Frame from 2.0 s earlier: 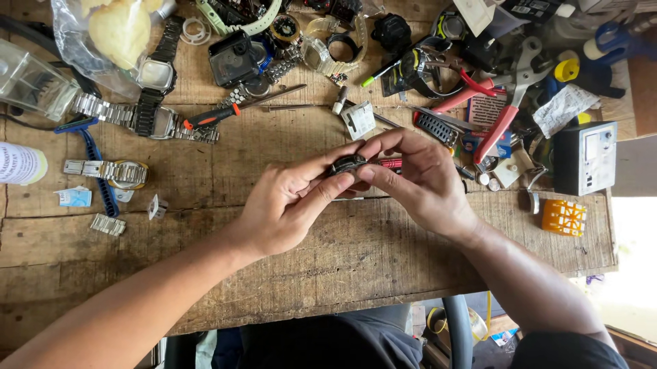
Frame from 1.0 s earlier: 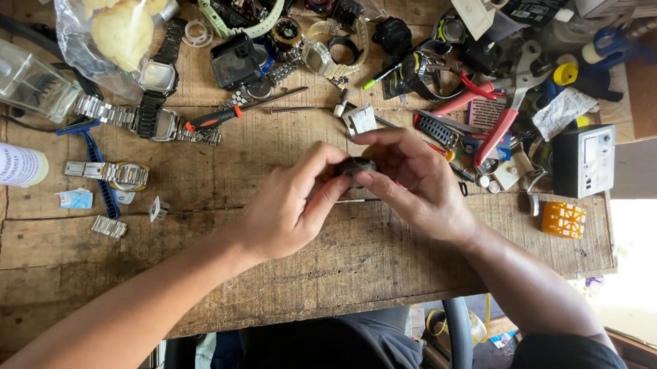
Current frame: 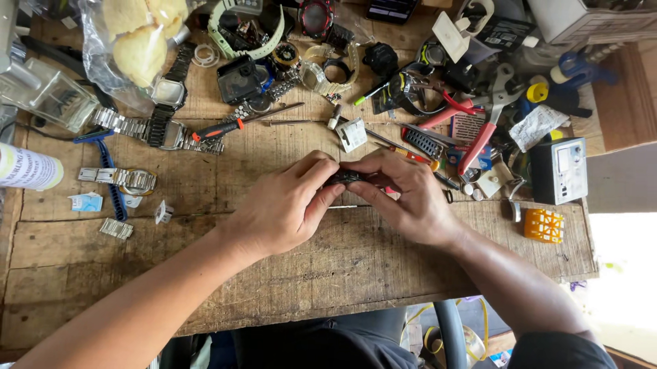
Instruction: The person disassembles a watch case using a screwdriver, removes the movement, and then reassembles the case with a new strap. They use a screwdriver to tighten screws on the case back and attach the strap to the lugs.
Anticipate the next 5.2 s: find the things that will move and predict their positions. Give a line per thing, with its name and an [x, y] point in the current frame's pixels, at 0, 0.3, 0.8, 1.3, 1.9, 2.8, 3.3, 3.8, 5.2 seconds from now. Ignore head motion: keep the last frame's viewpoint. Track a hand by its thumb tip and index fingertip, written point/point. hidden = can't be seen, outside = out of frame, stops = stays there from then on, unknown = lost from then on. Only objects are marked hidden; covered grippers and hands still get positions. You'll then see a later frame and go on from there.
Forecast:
round black watch case: [346, 177] [349, 175] [346, 172] [307, 149] [316, 150] [297, 140] [294, 135] [293, 140] [344, 181]
small watchmaker's hammer: [371, 133] [371, 133] [371, 133] [370, 131] [380, 112] [387, 140] [376, 146] [370, 148] [374, 164]
left hand: [340, 189]/[339, 180] [343, 187]/[343, 183] [336, 181]/[344, 172] [303, 147]/[304, 153] [319, 164]/[327, 138] [288, 140]/[305, 142] [283, 135]/[292, 148] [288, 138]/[294, 158] [344, 190]/[368, 175]
right hand: [357, 183]/[349, 166] [358, 181]/[352, 169] [356, 181]/[348, 162] [387, 137]/[386, 129] [397, 128]/[402, 120] [393, 144]/[390, 139] [385, 150]/[381, 147] [382, 151]/[380, 149] [356, 177]/[357, 170]

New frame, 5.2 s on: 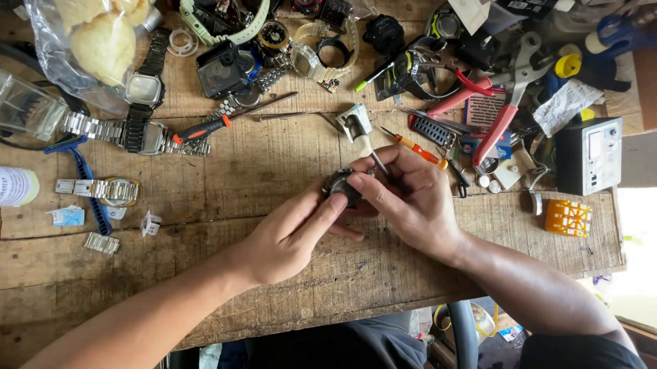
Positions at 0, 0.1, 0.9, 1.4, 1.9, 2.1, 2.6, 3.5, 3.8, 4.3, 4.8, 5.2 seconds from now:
round black watch case: [343, 187] [340, 185] [338, 181] [341, 185] [339, 176] [316, 163] [282, 152] [291, 151] [288, 154] [300, 159] [296, 153] [285, 135]
small watchmaker's hammer: [378, 162] [376, 161] [383, 176] [381, 184] [384, 174] [393, 145] [371, 166] [349, 160] [345, 161] [340, 157] [357, 134] [356, 144]
left hand: [342, 202]/[371, 179] [338, 197]/[368, 177] [335, 198]/[352, 162] [338, 199]/[350, 161] [339, 193]/[349, 149] [316, 178]/[327, 142] [296, 166]/[297, 129] [275, 142]/[297, 117] [260, 134]/[304, 127] [274, 136]/[314, 130] [275, 137]/[305, 131] [281, 142]/[282, 107]
right hand: [357, 181]/[359, 172] [357, 182]/[357, 165] [355, 194]/[361, 185] [355, 198]/[365, 190] [355, 188]/[355, 166] [393, 162]/[382, 162] [370, 171]/[370, 157] [354, 166]/[353, 157] [353, 169]/[350, 158] [350, 168]/[347, 157] [380, 147]/[366, 131] [371, 151]/[367, 143]

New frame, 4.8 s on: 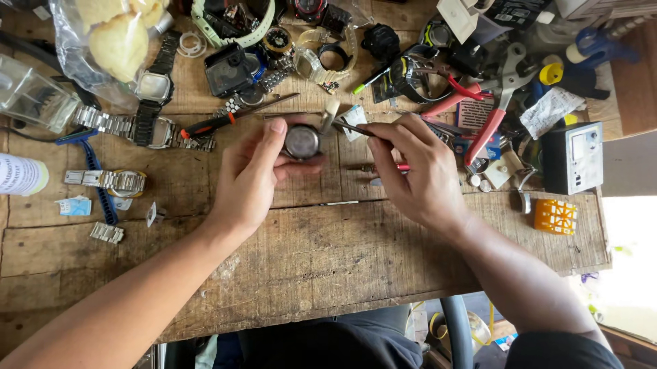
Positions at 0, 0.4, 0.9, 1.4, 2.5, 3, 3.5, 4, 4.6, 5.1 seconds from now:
round black watch case: [301, 141] [287, 125] [351, 169] [482, 111] hidden [474, 114] stops
small watchmaker's hammer: [356, 129] [353, 141] [365, 146] stops
watch with black strap: [403, 75] [403, 75] [403, 75] [403, 75] [385, 89] [315, 152] [313, 152] [324, 185] [336, 182] [324, 176]
left hand: [280, 129]/[307, 126] [285, 135]/[286, 102] [342, 184]/[339, 122] [288, 123]/[294, 114] [303, 136]/[304, 119] [311, 158]/[313, 132] [314, 160]/[305, 133] [335, 207]/[330, 128] [343, 195]/[345, 141] [341, 210]/[334, 140]
right hand: [377, 141]/[364, 126] [368, 147]/[364, 140] [358, 175]/[354, 155] [477, 124]/[490, 104] [403, 116]/[409, 114] [351, 169]/[330, 167] [345, 209]/[334, 195] [344, 258]/[327, 245] [349, 261]/[331, 243] [354, 252]/[331, 230]

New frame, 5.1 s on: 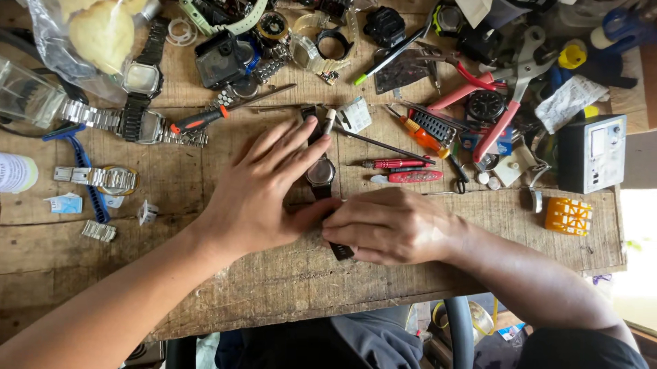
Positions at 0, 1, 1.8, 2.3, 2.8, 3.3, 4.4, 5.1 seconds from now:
red precision screwdriver: [396, 163] [391, 164] [390, 134] [394, 147] [382, 141] [376, 141] [354, 148] [352, 149]
left hand: [337, 208]/[331, 134] [334, 214]/[320, 130] [338, 221]/[317, 170] [339, 221]/[311, 187] [336, 221]/[312, 188] [334, 220]/[314, 188] [337, 224]/[315, 195] [335, 223]/[314, 196]
right hand: [349, 256]/[326, 232] [381, 163]/[383, 160] [384, 135]/[387, 121] [378, 147]/[389, 141] [377, 141]/[368, 119] [376, 144]/[379, 115] [359, 152]/[369, 125] [356, 153]/[369, 125]

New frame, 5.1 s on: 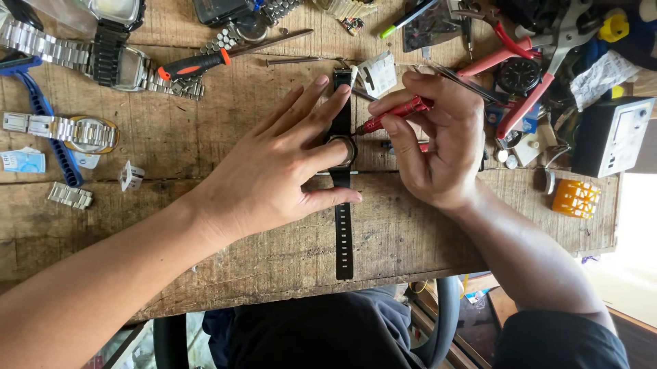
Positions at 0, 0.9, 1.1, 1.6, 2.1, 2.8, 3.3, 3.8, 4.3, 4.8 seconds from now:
red precision screwdriver: [393, 114] [385, 111] [384, 118] [375, 120] [389, 120] [456, 70] [438, 85] [410, 80] stops
small black screwdriver: [388, 145] [388, 145] [388, 145] [388, 145] [388, 145] [388, 145] [388, 145] [409, 135] [374, 118] [371, 122]
right hand: [394, 120]/[418, 86] [383, 120]/[434, 52] [380, 129]/[399, 85] [373, 135]/[428, 59] [370, 124]/[399, 79] [461, 75]/[499, 10] [427, 90]/[429, 80] [394, 143]/[396, 133] [383, 119]/[391, 97] [374, 124]/[386, 107]

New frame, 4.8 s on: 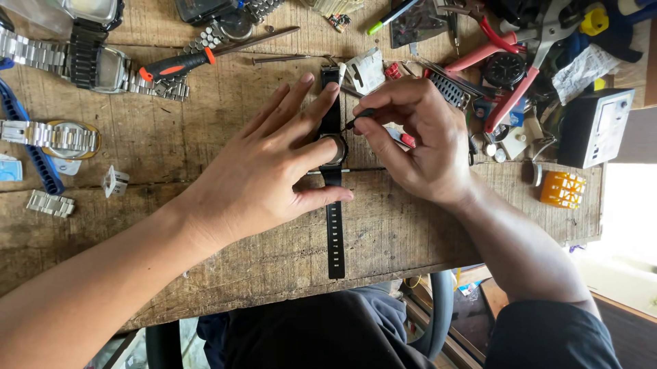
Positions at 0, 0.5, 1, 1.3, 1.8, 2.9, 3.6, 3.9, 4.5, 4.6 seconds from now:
right hand: [364, 121]/[375, 103] [363, 123]/[374, 105] [363, 123]/[375, 105] [359, 129]/[377, 119] [365, 121]/[350, 111] [350, 134]/[359, 117] [363, 125]/[352, 108] [362, 123]/[356, 95] [366, 121]/[354, 94] [367, 120]/[354, 95]

